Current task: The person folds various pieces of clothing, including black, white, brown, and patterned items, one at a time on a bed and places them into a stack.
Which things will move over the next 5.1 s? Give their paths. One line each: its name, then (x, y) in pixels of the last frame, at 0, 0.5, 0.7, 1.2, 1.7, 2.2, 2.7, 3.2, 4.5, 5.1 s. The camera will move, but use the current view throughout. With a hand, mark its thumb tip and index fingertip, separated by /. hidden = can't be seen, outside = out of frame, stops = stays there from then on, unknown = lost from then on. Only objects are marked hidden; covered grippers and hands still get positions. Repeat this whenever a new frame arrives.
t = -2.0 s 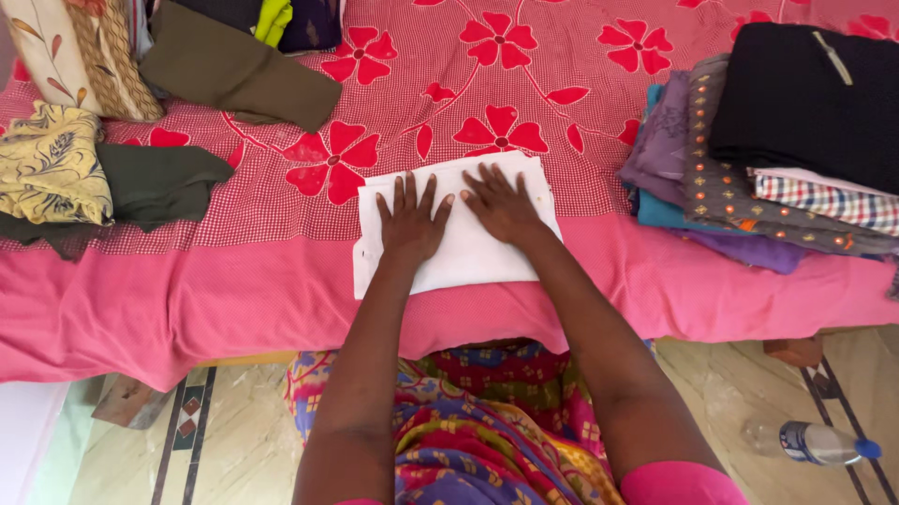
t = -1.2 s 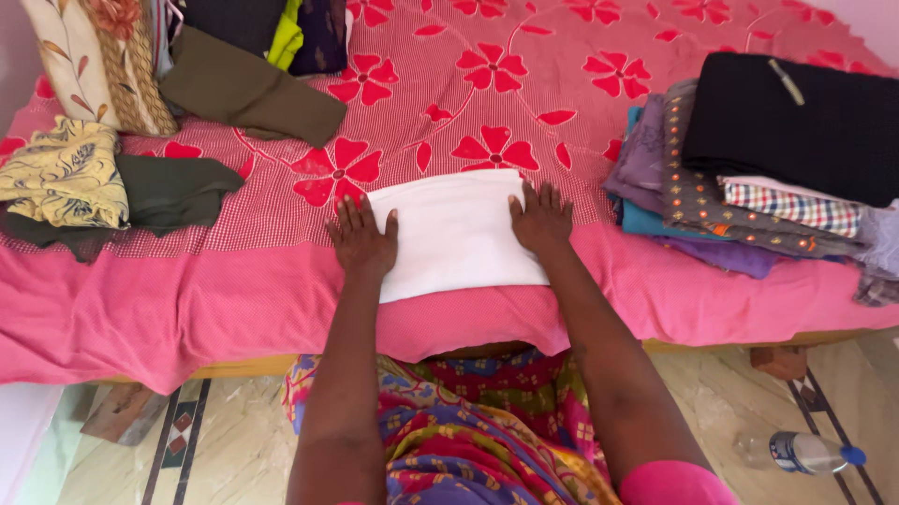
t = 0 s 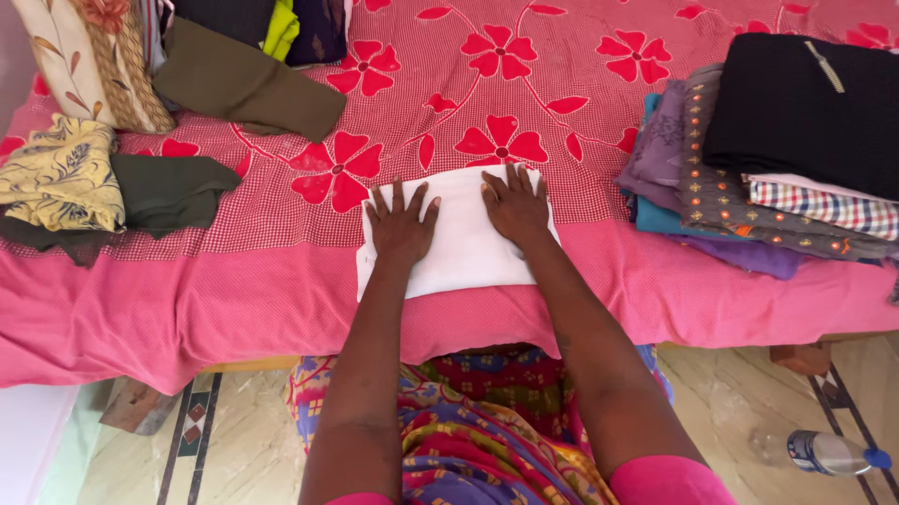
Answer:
white folded cloth: (458, 231) (457, 238) (458, 238) (459, 233) (455, 224) (460, 233) (460, 230) (462, 225) (459, 234) (727, 65)
left hand: (438, 202)/(422, 182) (393, 228)/(365, 207) (399, 230)/(359, 208) (467, 232)/(443, 203) (419, 209)/(391, 184) (382, 237)/(348, 215) (470, 248)/(445, 217) (442, 236)/(426, 204) (366, 240)/(356, 231) (368, 247)/(355, 234)
right hand: (484, 189)/(487, 172) (522, 212)/(546, 189) (522, 224)/(554, 207) (471, 221)/(469, 198) (495, 196)/(509, 170) (544, 240)/(561, 215) (477, 249)/(486, 214) (521, 233)/(529, 203) (486, 258)/(453, 231) outside

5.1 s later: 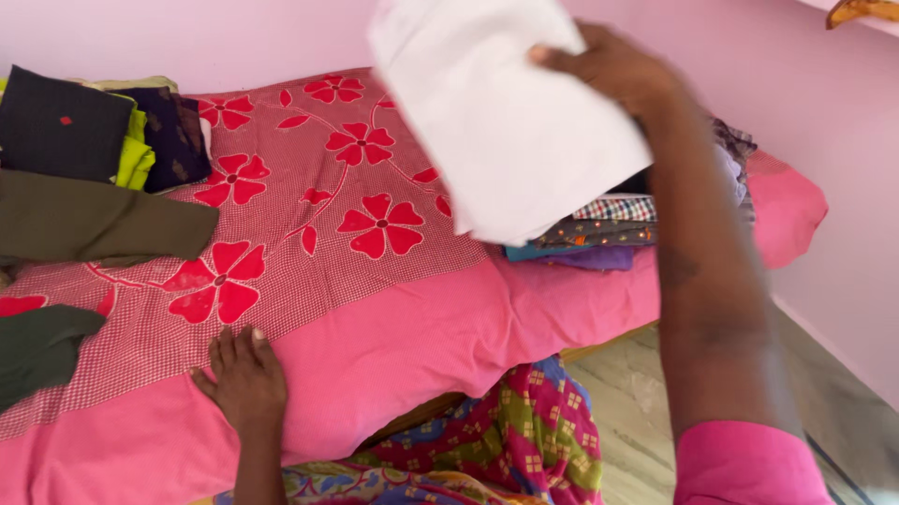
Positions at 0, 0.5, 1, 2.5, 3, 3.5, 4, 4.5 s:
white folded cloth: (506, 112) (596, 135) (608, 130) (571, 157) stops
olive brown garment: (98, 220) (98, 220) (98, 220) (98, 202) (143, 135) (292, 260) (327, 308) (321, 305)
left hand: (258, 337)/(243, 328) (255, 340)/(233, 330) (260, 335)/(224, 320) (157, 244)/(147, 204) (110, 164)/(109, 127) (193, 288)/(201, 274) (268, 340)/(261, 297) (251, 290)/(256, 279)
right hand: (533, 59)/(540, 37) (601, 116)/(615, 95) (593, 138)/(607, 108) (319, 255)/(333, 231) (322, 248)/(336, 226) (369, 257)/(365, 245) (378, 287)/(382, 254) (383, 310)/(379, 266)

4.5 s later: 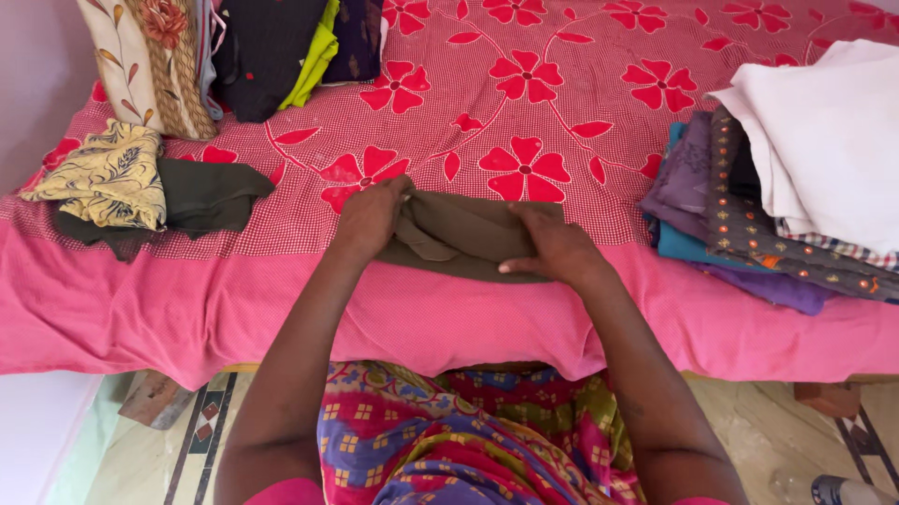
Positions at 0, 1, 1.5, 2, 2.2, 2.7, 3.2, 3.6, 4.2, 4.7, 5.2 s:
olive brown garment: (466, 236) (471, 198) (477, 204) (472, 206) (469, 206) (475, 192) (485, 187) (476, 196) (486, 205) (490, 183) (488, 187)
left hand: (399, 202)/(405, 193) (426, 156)/(407, 151) (452, 125)/(456, 127) (487, 222)/(479, 189) (489, 214)/(482, 184) (420, 234)/(426, 203) (453, 174)/(445, 143) (464, 191)/(456, 161) (460, 184)/(410, 132) (463, 148)/(460, 128) (431, 207)/(439, 203)
right hand: (509, 257)/(518, 213) (487, 174)/(477, 159) (498, 188)/(502, 179) (450, 186)/(441, 168) (483, 176)/(483, 150) (505, 238)/(487, 211) (479, 194)/(474, 171) (509, 180)/(515, 155) (526, 213)/(581, 156) (529, 166)/(536, 135) (569, 218)/(551, 183)

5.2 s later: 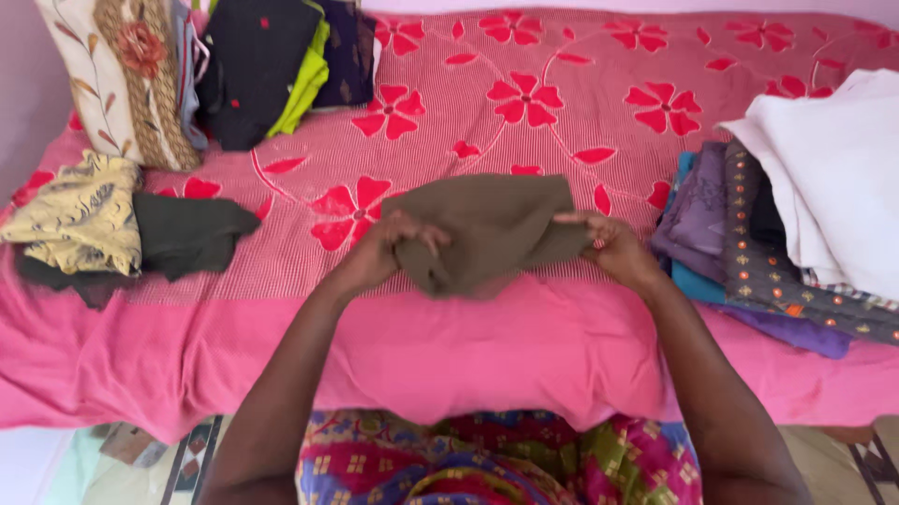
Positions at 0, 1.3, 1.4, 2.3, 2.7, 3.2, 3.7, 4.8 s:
olive brown garment: (485, 233) (466, 267) (465, 263) (482, 263) (481, 249) (468, 262) (467, 246) (468, 171)
left hand: (421, 247)/(430, 244) (457, 271)/(440, 235) (443, 260)/(421, 222) (467, 230)/(447, 200) (423, 237)/(393, 206) (481, 272)/(462, 235) (417, 255)/(387, 222) (397, 202)/(392, 174)
right hand: (571, 253)/(552, 216) (474, 277)/(482, 236) (489, 260)/(501, 222) (505, 222)/(502, 194) (540, 210)/(548, 181) (466, 291)/(471, 244) (530, 255)/(550, 216) (571, 192)/(570, 165)

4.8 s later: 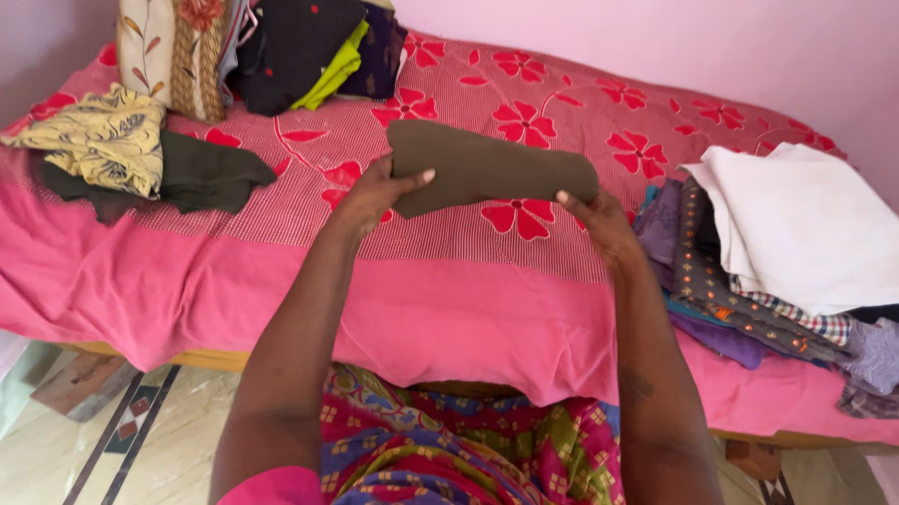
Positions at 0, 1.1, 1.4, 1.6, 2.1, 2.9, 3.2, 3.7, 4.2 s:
olive brown garment: (486, 168) (466, 281) (466, 271) (464, 267) (463, 272) (454, 264) (454, 265) (455, 258) (552, 210)
left hand: (431, 176)/(425, 160) (453, 275)/(436, 246) (403, 258)/(389, 238) (439, 245)/(414, 217) (450, 261)/(437, 235) (456, 264)/(441, 236) (410, 249)/(400, 229) (386, 243)/(396, 238) (390, 246)/(400, 245)
right hand: (561, 199)/(562, 183) (479, 279)/(493, 253) (533, 275)/(552, 258) (508, 259)/(525, 238) (514, 265)/(531, 244) (475, 266)/(484, 236) (487, 316)/(495, 259) (524, 269)/(516, 241) (581, 194)/(590, 183)

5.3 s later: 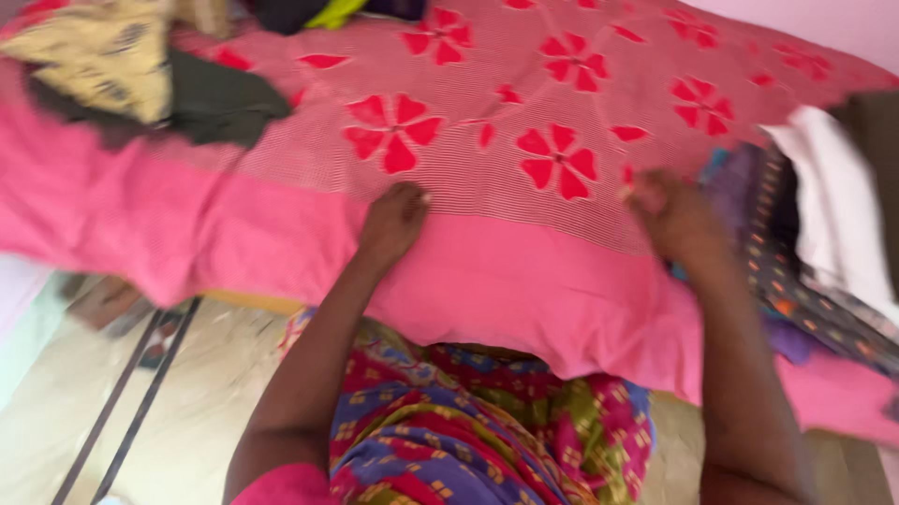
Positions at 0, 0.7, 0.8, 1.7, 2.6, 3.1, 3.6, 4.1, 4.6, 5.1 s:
dark green garment: (211, 102) (200, 87) (216, 75) (496, 241) (527, 193) (635, 118) (545, 225) hidden (588, 228) (550, 211)
left hand: (425, 201)/(421, 195) (241, 106)/(238, 84) (253, 88)/(250, 70) (371, 214)/(370, 169) (469, 76)/(463, 73) (472, 136)/(479, 116) (431, 283)/(450, 247) (470, 118)/(507, 77) (470, 127)/(478, 111) (427, 246)/(447, 237)
right hand: (630, 199)/(650, 180) (513, 209)/(528, 184) (513, 208)/(529, 183) (559, 236)/(569, 198) (603, 134)/(621, 116) (645, 195)/(648, 167) (573, 308)/(554, 273) (739, 209)/(743, 166) (630, 158)/(639, 142) (600, 281)/(569, 265)

